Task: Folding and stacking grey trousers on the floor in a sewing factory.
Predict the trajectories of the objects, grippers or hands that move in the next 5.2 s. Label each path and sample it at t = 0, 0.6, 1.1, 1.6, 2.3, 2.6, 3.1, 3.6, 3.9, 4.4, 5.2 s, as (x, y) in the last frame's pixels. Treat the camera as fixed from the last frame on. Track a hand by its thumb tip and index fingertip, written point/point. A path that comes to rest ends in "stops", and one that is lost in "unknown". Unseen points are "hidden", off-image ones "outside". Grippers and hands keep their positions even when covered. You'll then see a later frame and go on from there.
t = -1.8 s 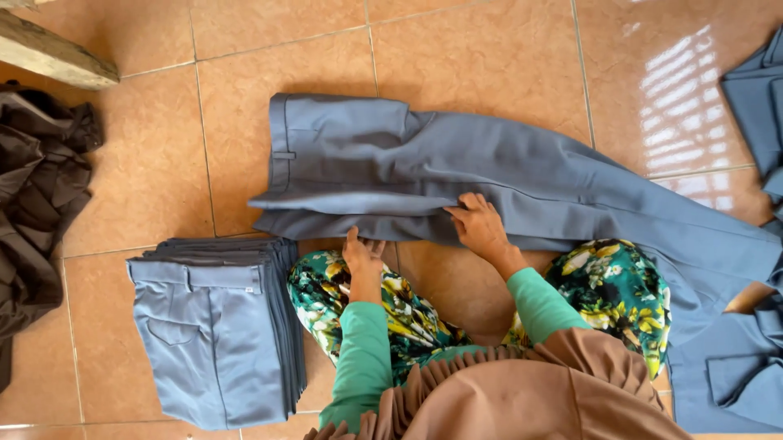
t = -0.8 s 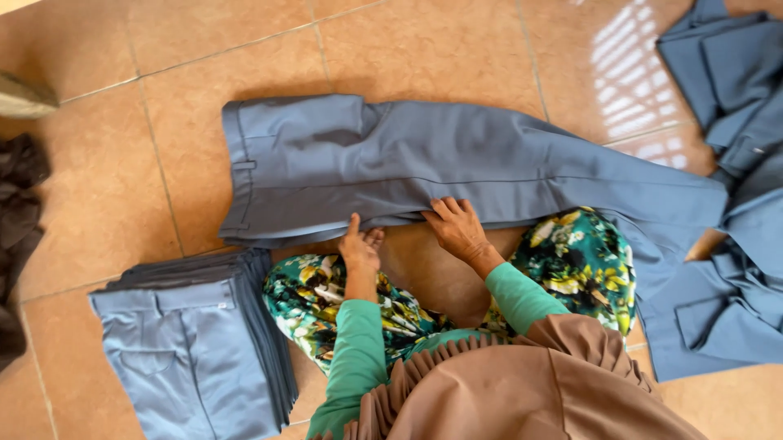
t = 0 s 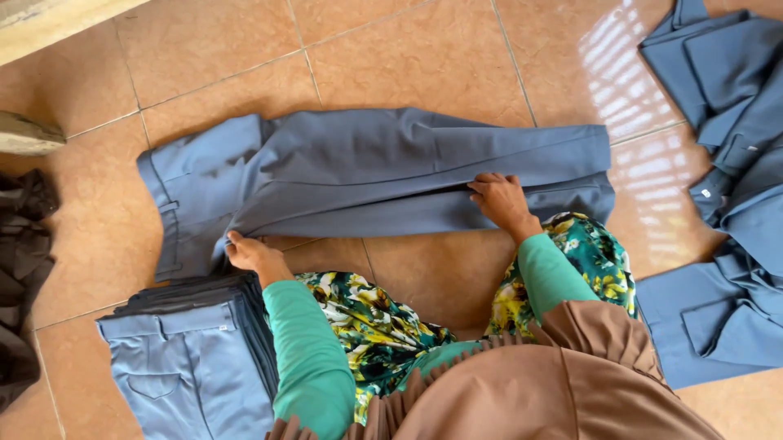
grey trousers: (373, 174) (363, 184) (371, 192) (363, 193) (364, 191) (376, 192) (378, 184) (391, 182) (386, 185) (428, 180) (389, 183)
left hand: (231, 228)/(233, 233) (384, 219)/(399, 229) (392, 234)/(400, 246) (397, 234)/(396, 243) (389, 238)/(396, 251) (387, 233)/(405, 250) (414, 250)/(413, 258) (450, 223)/(445, 226) (446, 240)/(444, 240) (464, 242)/(489, 207) (407, 252)/(403, 243)
right hand: (472, 197)/(471, 188) (514, 173)/(506, 170) (559, 203)/(546, 205) (591, 187)/(602, 180) (565, 199)/(581, 202) (621, 144)/(623, 130) (605, 191)/(621, 181) (602, 190)/(618, 180) (601, 190)/(616, 178) (665, 141)/(659, 113) (500, 146)/(502, 115)

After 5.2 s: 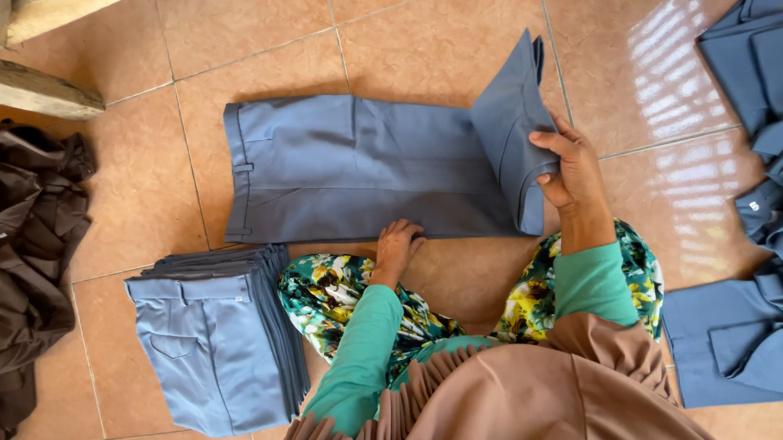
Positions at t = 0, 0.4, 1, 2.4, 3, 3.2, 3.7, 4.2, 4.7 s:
grey trousers: (410, 169) (405, 168) (385, 172) (468, 163) (438, 170) (437, 167) (435, 175) (432, 170) (425, 164)
left hand: (424, 240)/(420, 231) (420, 236)/(416, 233) (376, 198)/(396, 202) (503, 221)/(496, 184) (391, 202)/(382, 195) (376, 207)/(361, 202) (399, 204)/(385, 182) (394, 200)/(380, 178) (391, 202)/(380, 181)
right hand: (529, 137)/(534, 104) (523, 140)/(526, 104) (406, 196)/(412, 164) (594, 128)/(611, 130) (475, 196)/(472, 180) (502, 222)/(504, 203) (493, 116)/(487, 102) (533, 73)/(518, 80) (383, 209)/(374, 189)

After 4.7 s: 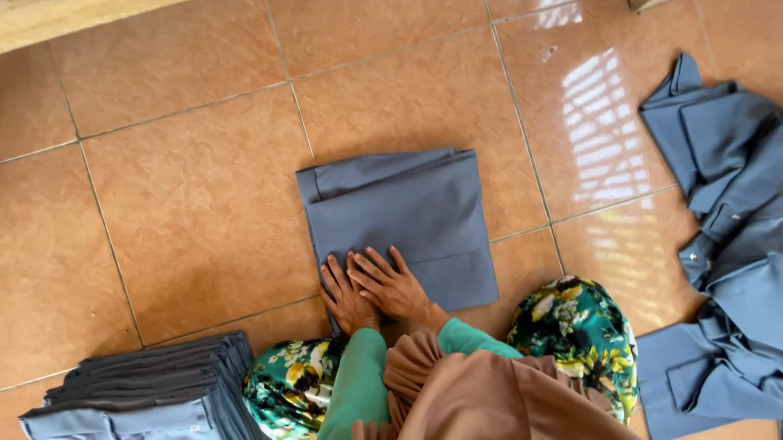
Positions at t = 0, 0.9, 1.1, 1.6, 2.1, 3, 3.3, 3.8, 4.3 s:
grey trousers: (399, 235) (398, 234) (407, 236) (380, 316) (415, 246) (417, 229) stops
left hand: (363, 275)/(349, 254) (349, 273)/(310, 268) (362, 275)/(328, 275) (366, 377)/(318, 365) (327, 270)/(321, 254) (347, 293)/(345, 290) (340, 295)/(335, 294) (342, 299)/(339, 294) (347, 307)/(337, 298)
right hand: (357, 291)/(347, 270) (454, 288)/(461, 257) (447, 323)/(454, 272) (461, 335)/(435, 306) (475, 296)/(488, 271) (495, 283)/(494, 281) (498, 283)/(501, 288) (490, 286)/(493, 283) (489, 284)/(492, 281)

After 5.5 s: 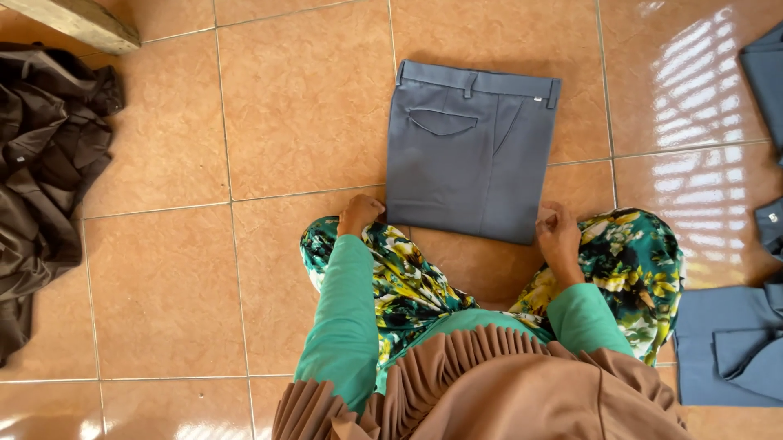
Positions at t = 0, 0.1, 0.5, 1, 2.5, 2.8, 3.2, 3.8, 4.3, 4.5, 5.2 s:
grey trousers: (471, 152) (471, 152) (470, 150) (468, 153) (284, 194) (176, 282) (240, 287) (227, 275) stops
left hand: (383, 208)/(381, 210) (389, 204)/(385, 209) (401, 191)/(393, 189) (380, 207)/(374, 193) (242, 253)/(241, 248) (190, 348)/(175, 345) (274, 346)/(259, 358) (241, 283)/(209, 278) (281, 215)/(244, 201) (343, 181)/(312, 158) (528, 163)/(519, 128)
right hand: (542, 222)/(550, 205) (526, 217)/(529, 199) (511, 227)/(512, 209) (514, 225)/(518, 210) (325, 98)/(339, 78) (210, 203)/(221, 176) (287, 230)/(288, 206) (253, 260)/(237, 236) (292, 208)/(285, 178) (367, 175)/(370, 143) (554, 158)/(582, 134)

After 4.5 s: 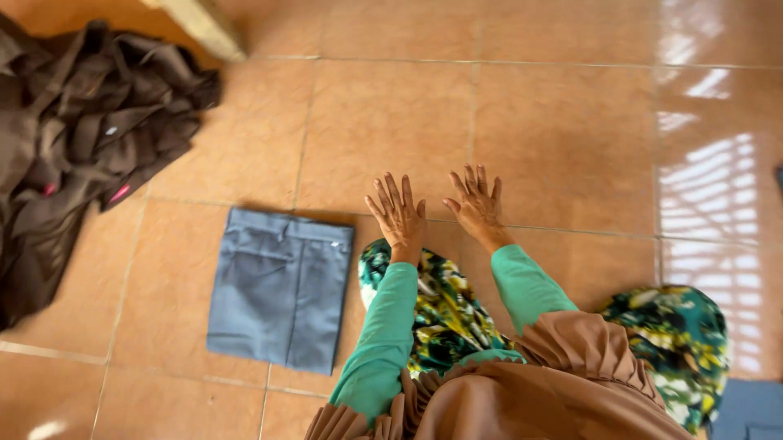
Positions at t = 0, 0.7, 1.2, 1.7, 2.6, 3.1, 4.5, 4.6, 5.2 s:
grey trousers: hidden hidden outside outside outside outside (683, 254) (678, 246) (564, 203)
left hand: (423, 201)/(403, 174) (601, 216)/(596, 184) (749, 344)/outside (769, 362)/(753, 350) (667, 278)/(665, 262) (780, 243)/(771, 224) (550, 190)/(528, 204) (535, 189)/(515, 208) (401, 198)/(400, 214)
right hand: (443, 200)/(451, 172) (627, 216)/(652, 200) (743, 326)/(774, 324) outside (713, 312)/(716, 297) outside (667, 283)/(653, 253) (657, 267)/(641, 240) (520, 223)/(513, 194)

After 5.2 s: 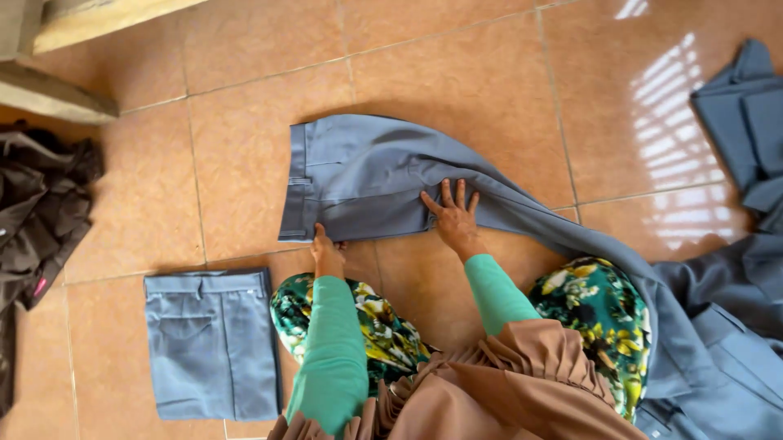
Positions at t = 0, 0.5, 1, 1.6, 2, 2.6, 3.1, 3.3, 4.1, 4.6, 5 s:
grey trousers: (471, 196) (406, 211) (406, 211) (386, 169) (361, 213) (357, 210) (359, 210) (361, 211) (362, 214) (474, 188) (401, 193)
left hand: (317, 222)/(325, 235) (247, 245)/(267, 248) (350, 212)/(366, 224) (229, 183)/(249, 175) (254, 237)/(266, 236) (387, 253)/(381, 226) (382, 253)/(379, 228) (382, 254)/(380, 232) (389, 258)/(385, 229) (522, 259)/(529, 237) (405, 202)/(420, 202)
right hand: (438, 221)/(423, 194) (378, 227)/(365, 216) (437, 235)/(430, 235) (575, 188)/(551, 184) (529, 265)/(509, 241) (507, 215)/(512, 205) (529, 228)/(538, 223) (535, 232)/(547, 224) (496, 237)/(522, 222) (677, 165)/(701, 136) (456, 171)/(481, 137)

